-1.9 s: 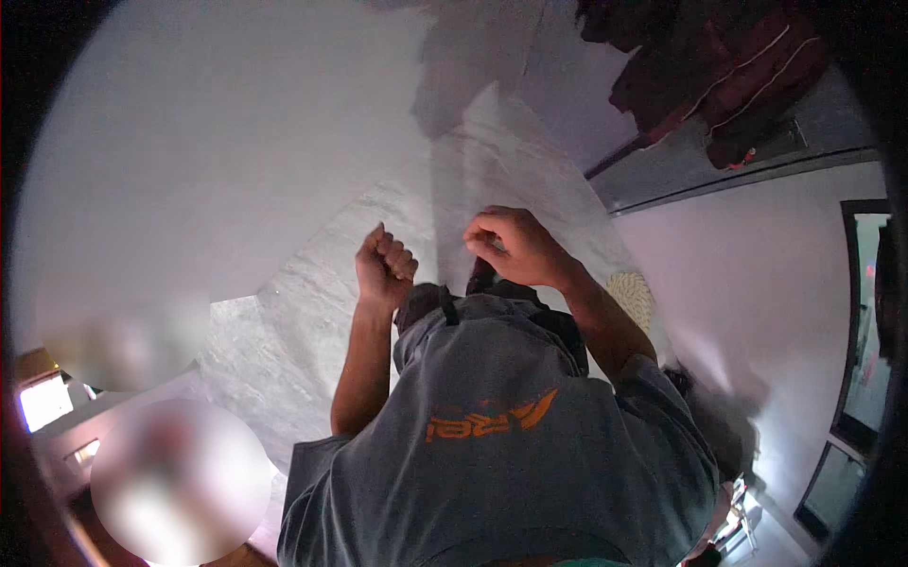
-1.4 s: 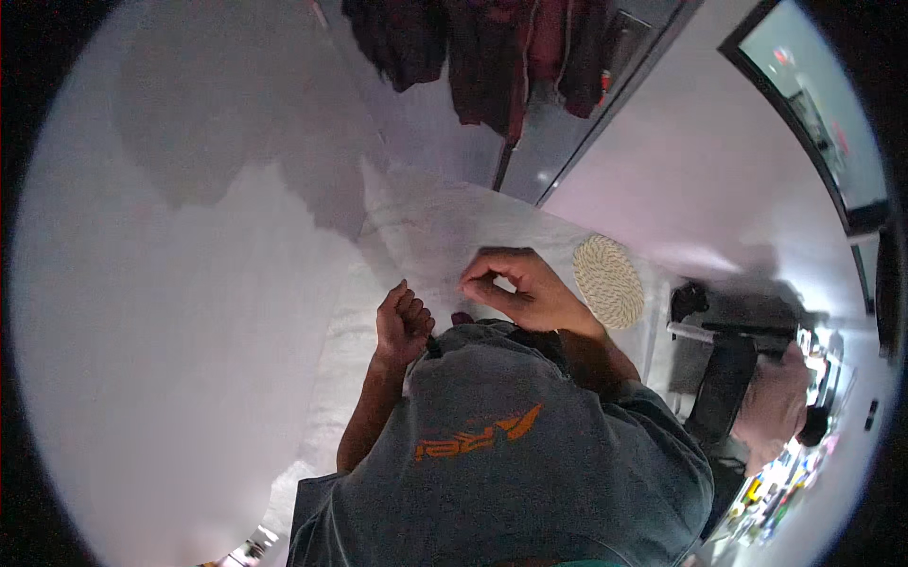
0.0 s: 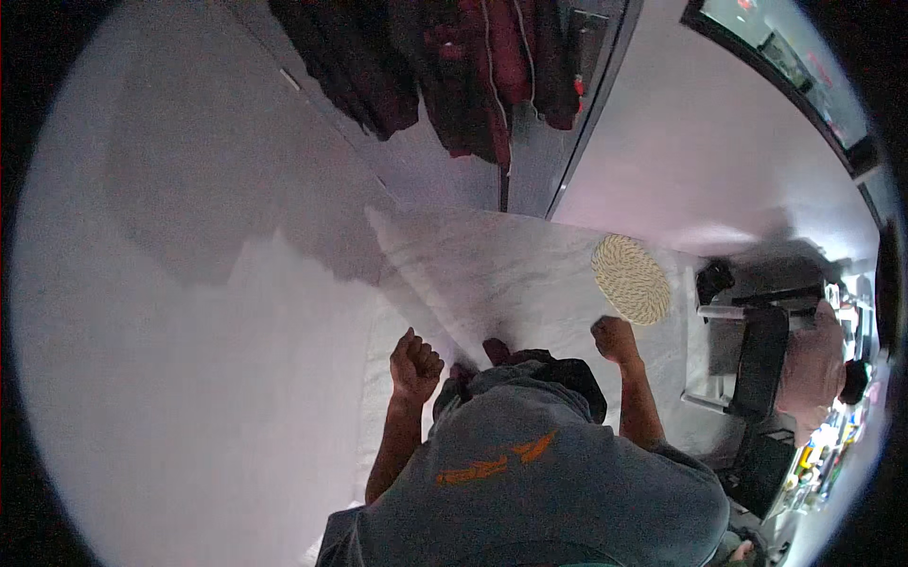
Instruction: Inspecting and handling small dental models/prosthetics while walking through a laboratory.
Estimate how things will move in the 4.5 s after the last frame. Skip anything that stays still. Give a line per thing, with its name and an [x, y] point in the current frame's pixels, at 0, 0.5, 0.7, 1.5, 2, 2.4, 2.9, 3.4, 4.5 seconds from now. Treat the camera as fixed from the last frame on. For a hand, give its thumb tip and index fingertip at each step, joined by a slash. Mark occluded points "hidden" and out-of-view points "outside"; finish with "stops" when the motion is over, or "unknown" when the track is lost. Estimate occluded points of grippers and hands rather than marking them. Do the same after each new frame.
small ivory-colored dental prosthetic teeth: hidden hidden hidden [420, 338] [415, 347] [413, 358] [396, 356] [399, 355] hidden
left hand: [407, 328]/[407, 357] [417, 330]/[418, 357] [412, 328]/[419, 357] [408, 317]/[433, 301] [388, 323]/[419, 297] [384, 337]/[411, 308] [365, 334]/[383, 308] [370, 330]/[388, 309] [452, 327]/[444, 358]
right hand: [589, 334]/[595, 332] [556, 320]/[559, 307] [500, 299]/[498, 293] [435, 348]/[425, 336] [423, 347]/[413, 337] [423, 361]/[412, 352] [420, 344]/[411, 338] [440, 338]/[435, 335] [519, 485]/[518, 474]

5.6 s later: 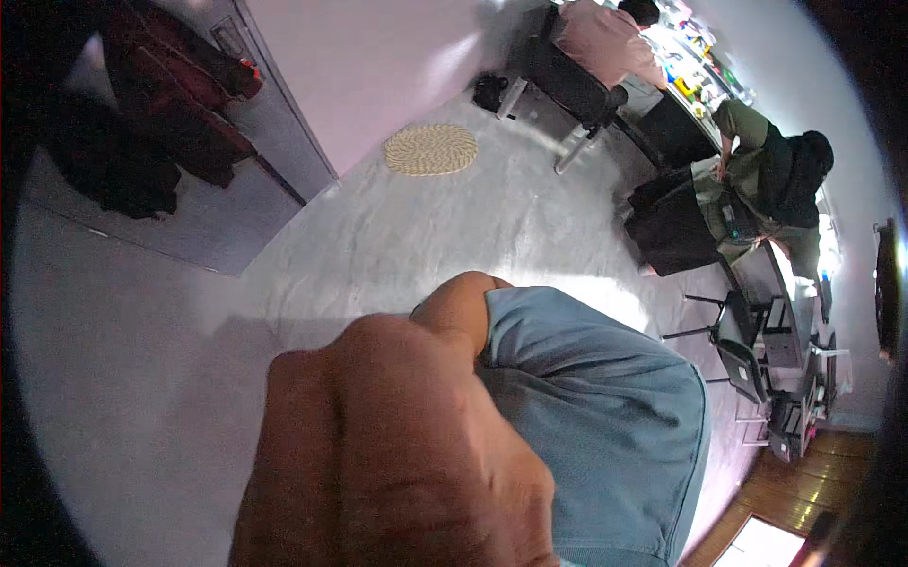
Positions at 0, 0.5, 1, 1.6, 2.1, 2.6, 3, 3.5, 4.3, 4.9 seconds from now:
left hand: [352, 403]/[363, 425] [357, 337]/[365, 364] [411, 270]/[420, 299] [446, 323]/[457, 352] [506, 439]/[522, 453] [523, 427]/[537, 445] [491, 410]/[510, 428] [492, 426]/[512, 441] [484, 470]/[503, 479] [444, 385]/[460, 407]
right hand: outside [755, 395]/[740, 383] [773, 252]/[755, 228] [802, 370]/[792, 345] [754, 538]/[742, 529] [789, 495]/[786, 477] [787, 473]/[793, 457] [789, 468]/[779, 466] [832, 459]/[831, 462] [823, 415]/[832, 387]

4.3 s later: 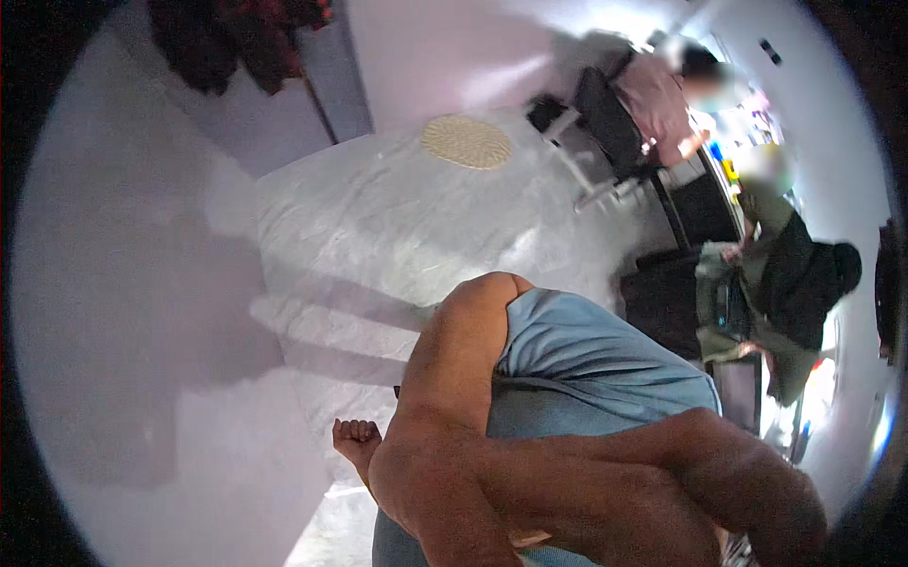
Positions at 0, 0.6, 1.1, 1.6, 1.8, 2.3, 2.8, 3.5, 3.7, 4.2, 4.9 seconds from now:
left hand: [334, 417]/[346, 436] [326, 308]/[328, 334] [347, 326]/[348, 347] [376, 262]/[378, 282] [386, 271]/[388, 290] [341, 310]/[343, 332] [334, 340]/[338, 361] [386, 402]/[389, 415] [385, 377]/[394, 393] [395, 431]/[411, 439] [295, 435]/[311, 444]
right hand: outside [595, 531]/[669, 473] [486, 180]/[540, 156] [503, 130]/[527, 120] [499, 138]/[523, 128] [476, 179]/[481, 166] [417, 212]/[413, 198] [458, 180]/[461, 168] [437, 172]/[440, 162] [256, 329]/[236, 326] [75, 460]/[87, 481]

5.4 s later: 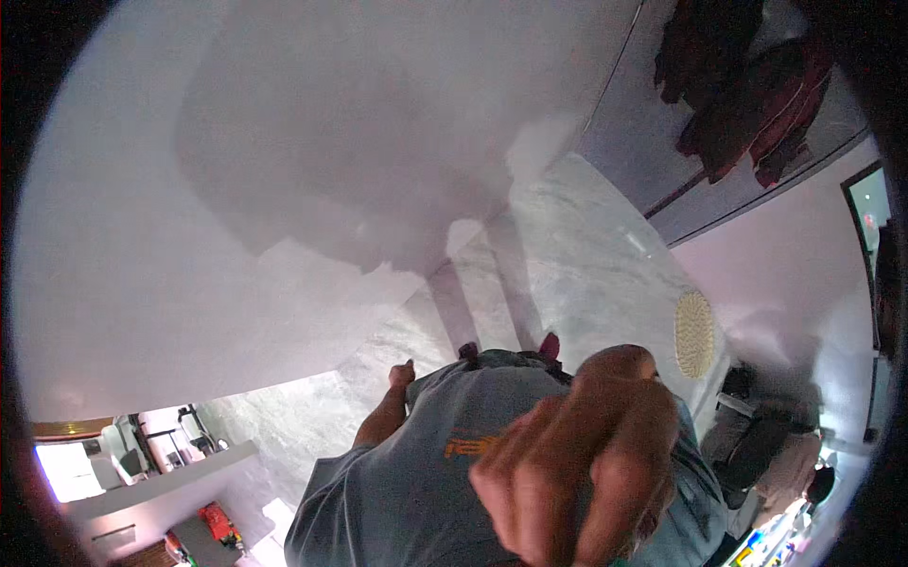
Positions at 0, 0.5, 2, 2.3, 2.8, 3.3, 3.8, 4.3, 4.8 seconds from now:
left hand: [411, 359]/[407, 374] [394, 371]/[391, 385] [414, 332]/[406, 347] [437, 330]/[430, 343] [480, 329]/[477, 332] [514, 328]/[498, 335] [507, 331]/[490, 338] [506, 331]/[492, 341] [500, 361]/[489, 372]
right hand: outside outside [538, 460]/[539, 446] [558, 454]/[563, 442] [625, 434]/[624, 418] [642, 423]/[639, 411] [637, 420]/[635, 407] [637, 422]/[637, 412] [640, 433]/[633, 422]

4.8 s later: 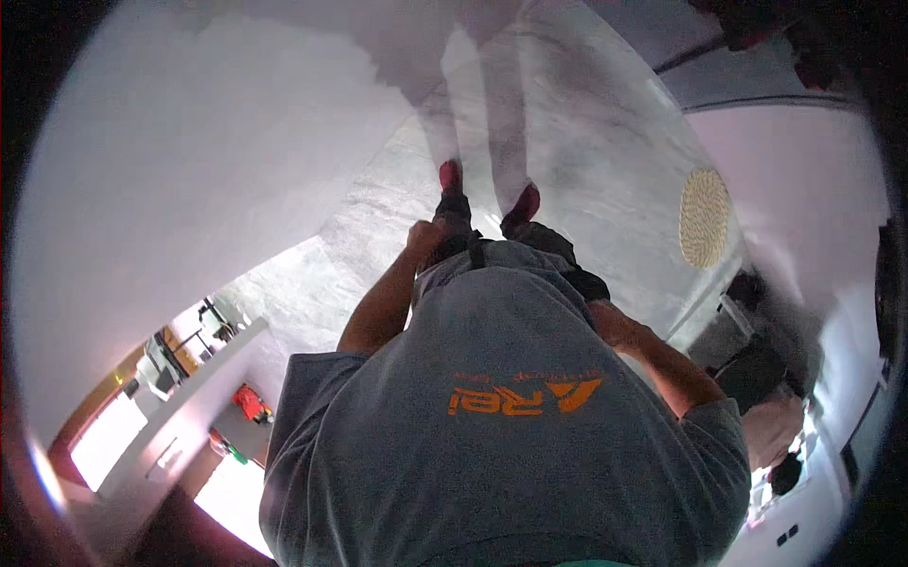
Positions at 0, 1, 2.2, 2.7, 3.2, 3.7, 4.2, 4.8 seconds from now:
left hand: [442, 226]/[433, 237] [380, 303]/[385, 311] [365, 322]/[377, 324] [339, 340]/[353, 341] [338, 345]/[353, 347] [321, 358]/[333, 361] [324, 366]/[336, 369] [294, 357]/[305, 361]

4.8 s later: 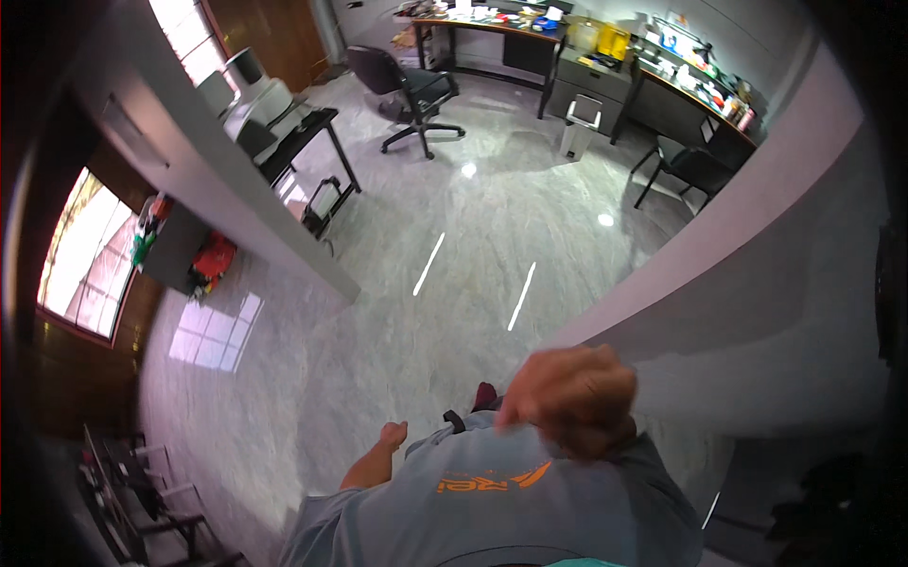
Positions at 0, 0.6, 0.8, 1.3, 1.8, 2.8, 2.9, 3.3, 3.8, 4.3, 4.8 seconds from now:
left hand: [406, 419]/[399, 432] [427, 388]/[417, 396] [412, 379]/[401, 390] [402, 362]/[390, 367] [395, 367]/[384, 370] [398, 368]/[386, 370] [399, 367]/[388, 370] [397, 367]/[385, 370] [396, 366]/[384, 368] [383, 370]/[372, 374] [390, 372]/[381, 376]
right hand: [548, 436]/[523, 419] [642, 422]/[586, 439] [615, 429]/[542, 384] [395, 337]/[279, 260] [271, 418]/[229, 255] [327, 452]/[301, 274] [331, 461]/[305, 282] [362, 470]/[323, 307] [398, 432]/[323, 307] [352, 409]/[314, 254] [350, 305]/[346, 291]

